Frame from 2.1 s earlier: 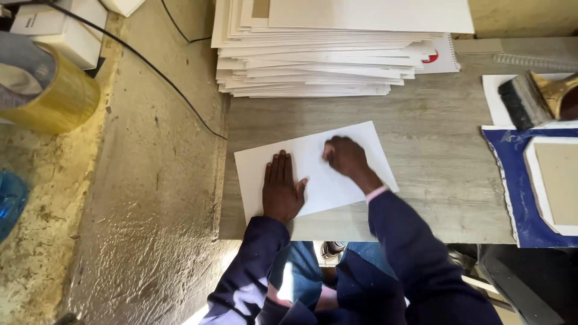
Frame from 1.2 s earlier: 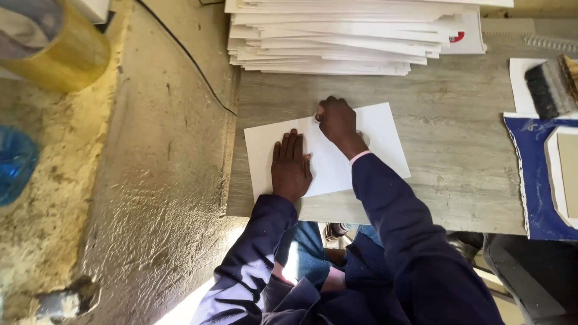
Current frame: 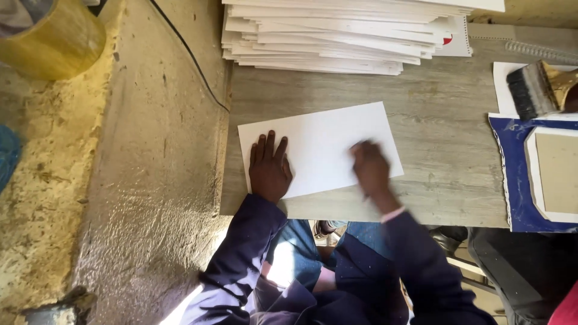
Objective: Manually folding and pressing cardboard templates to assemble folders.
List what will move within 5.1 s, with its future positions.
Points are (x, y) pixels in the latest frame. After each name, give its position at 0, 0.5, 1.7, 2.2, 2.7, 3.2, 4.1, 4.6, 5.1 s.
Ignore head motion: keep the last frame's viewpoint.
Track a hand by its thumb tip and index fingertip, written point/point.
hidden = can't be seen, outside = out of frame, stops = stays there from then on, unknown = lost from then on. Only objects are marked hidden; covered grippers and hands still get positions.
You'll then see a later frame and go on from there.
white paper-covered cardboard folder: (320, 152) (320, 152) (320, 152) (320, 152) (320, 152) (323, 143) (331, 146) (336, 200) (479, 47)
small white rag: hidden hidden hidden hidden hidden (398, 170) (327, 182) (239, 152) (274, 168)
cardboard folder with white flaps: (555, 176) (555, 176) (555, 176) (555, 176) (555, 176) (555, 176) (555, 176) (555, 176) (498, 135)
left hand: (284, 156)/(286, 139) (285, 156)/(285, 140) (282, 154)/(283, 140) (282, 156)/(282, 143) (282, 157)/(282, 144) (330, 173)/(332, 156) (322, 179)/(320, 165) (230, 157)/(228, 152) (263, 179)/(266, 173)
right hand: (356, 154)/(356, 156) (375, 132)/(377, 136) (357, 144)/(357, 145) (378, 168)/(384, 169) (323, 128)/(325, 132) (378, 133)/(381, 136) (324, 167)/(319, 151) (329, 250)/(324, 218) (473, 110)/(542, 64)

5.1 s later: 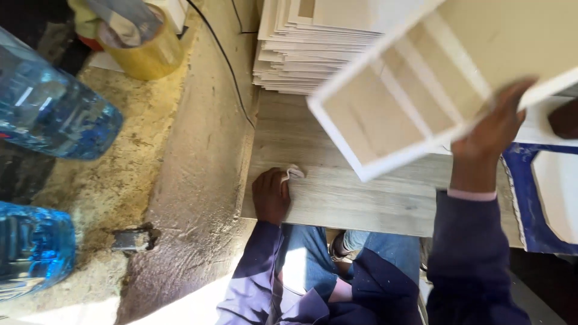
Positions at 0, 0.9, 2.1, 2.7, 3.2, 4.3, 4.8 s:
white paper-covered cardboard folder: (470, 68) (372, 4) (372, 4) (372, 4) (372, 4) (372, 4) hidden
small white rag: (293, 173) (294, 173) (359, 125) stops
cardboard folder with white flaps: (503, 150) (448, 119) (411, 210) (361, 216) (366, 216) (352, 188) (352, 192)
left hand: (283, 181)/(286, 176) (285, 180)/(288, 175) (350, 209)/(324, 225) (332, 219)/(327, 215) (310, 199)/(309, 187) (320, 153)/(315, 146) (344, 169)/(343, 158)
right hand: (469, 120)/(525, 81) (468, 125)/(503, 125) (454, 213)/(446, 200) (402, 202)/(392, 192) (445, 220)/(441, 217) (355, 167)/(365, 149) (351, 171)/(354, 162)

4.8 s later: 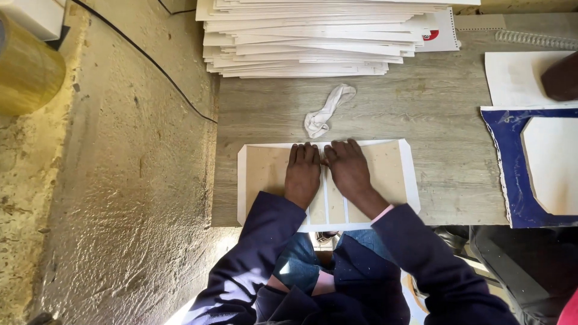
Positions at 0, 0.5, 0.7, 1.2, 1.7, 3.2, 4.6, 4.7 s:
cardboard folder with white flaps: (327, 185) (327, 185) (327, 184) (324, 184) (324, 184) (310, 218) (324, 176) (326, 175)
left hand: (317, 160)/(315, 148) (310, 161)/(309, 150) (306, 160)/(301, 144) (288, 153)/(286, 147) (281, 157)/(273, 140) (258, 218)/(242, 211) (271, 143)/(269, 134) (286, 145)/(287, 132)
right hand: (325, 160)/(327, 150) (329, 157)/(339, 141) (328, 157)/(339, 146) (339, 156)/(360, 144) (346, 151)/(358, 142) (329, 182)/(324, 166) (337, 151)/(350, 128) (322, 157)/(335, 131)

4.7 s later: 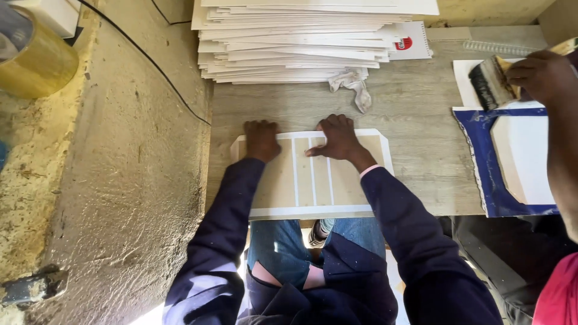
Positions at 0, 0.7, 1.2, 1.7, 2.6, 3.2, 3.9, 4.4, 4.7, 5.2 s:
small white rag: (354, 88) (354, 88) (354, 88) (354, 88) (350, 125) (297, 129) (230, 117) (260, 96) stops
cardboard folder with white flaps: (312, 174) (310, 176) (308, 177) (307, 176) (308, 183) (308, 183) (308, 183) (309, 184) (302, 215) (307, 213)
left hand: (275, 147)/(276, 135) (292, 158)/(295, 141) (274, 156)/(271, 137) (260, 155)/(259, 146) (262, 156)/(264, 144) (260, 157)/(262, 145) (263, 165)/(263, 161) (252, 234)/(258, 226) (255, 200)/(236, 187) (245, 158)/(233, 154)
right hand: (309, 156)/(320, 133) (300, 157)/(305, 147) (309, 156)/(329, 142) (330, 157)/(351, 140) (364, 146)/(367, 144) (316, 152)/(318, 148) (239, 147)/(240, 145) (316, 149)/(324, 144) (331, 190)/(339, 197) (338, 167)/(334, 161)

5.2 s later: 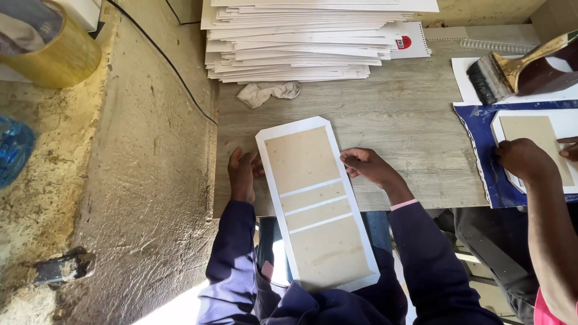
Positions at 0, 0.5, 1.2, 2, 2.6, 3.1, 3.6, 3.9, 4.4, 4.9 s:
small white rag: (267, 93) (267, 93) (267, 93) (267, 93) (267, 93) (267, 93) (267, 93) (267, 93) (272, 125) (381, 104)
left hand: (255, 153)/(242, 149) (272, 137)/(273, 134) (280, 129)/(281, 128) (281, 140)/(283, 141) (273, 134)/(274, 133) (275, 157)/(279, 142) (282, 146)/(284, 136) (285, 144)/(287, 130) (285, 150)/(285, 144) (274, 147)/(279, 141)
right hand: (346, 159)/(342, 154) (352, 122)/(352, 120) (363, 123)/(361, 128) (364, 129)/(360, 132) (319, 134)/(322, 120) (296, 143)/(301, 131) (307, 146)/(320, 123) (307, 147)/(316, 140) (279, 136)/(277, 125) (306, 179)/(298, 172)

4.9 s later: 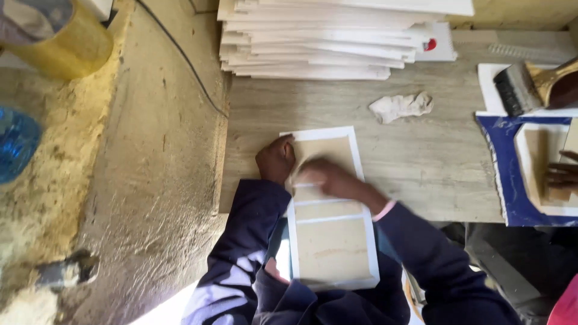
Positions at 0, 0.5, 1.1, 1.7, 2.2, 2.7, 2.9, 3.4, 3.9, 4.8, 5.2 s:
small white rag: (400, 107) (400, 107) (400, 107) (400, 107) (400, 107) (400, 107) (400, 107) (400, 107) (400, 107) (400, 107) (329, 123)
cardboard folder with white flaps: (330, 203) (325, 222) (320, 203) (319, 205) (319, 207) stops
left hand: (284, 147)/(290, 142) (263, 161)/(267, 154) (279, 130)/(286, 119) (274, 136)/(276, 130) (270, 137)/(271, 132) (268, 143)/(269, 136) (268, 145)/(273, 137) (274, 137)/(279, 136) (285, 150)/(287, 145) (296, 149)/(297, 138) (297, 149)/(298, 142)
right hand: (316, 181)/(308, 174) (322, 234)/(321, 226) (366, 127)/(360, 121) (354, 126)/(357, 124) (361, 130)/(355, 132) (356, 129)/(353, 135) (358, 129)/(355, 133) (355, 131)/(348, 130) (298, 144)/(301, 129) (314, 154)/(329, 145) (333, 126)/(332, 120)

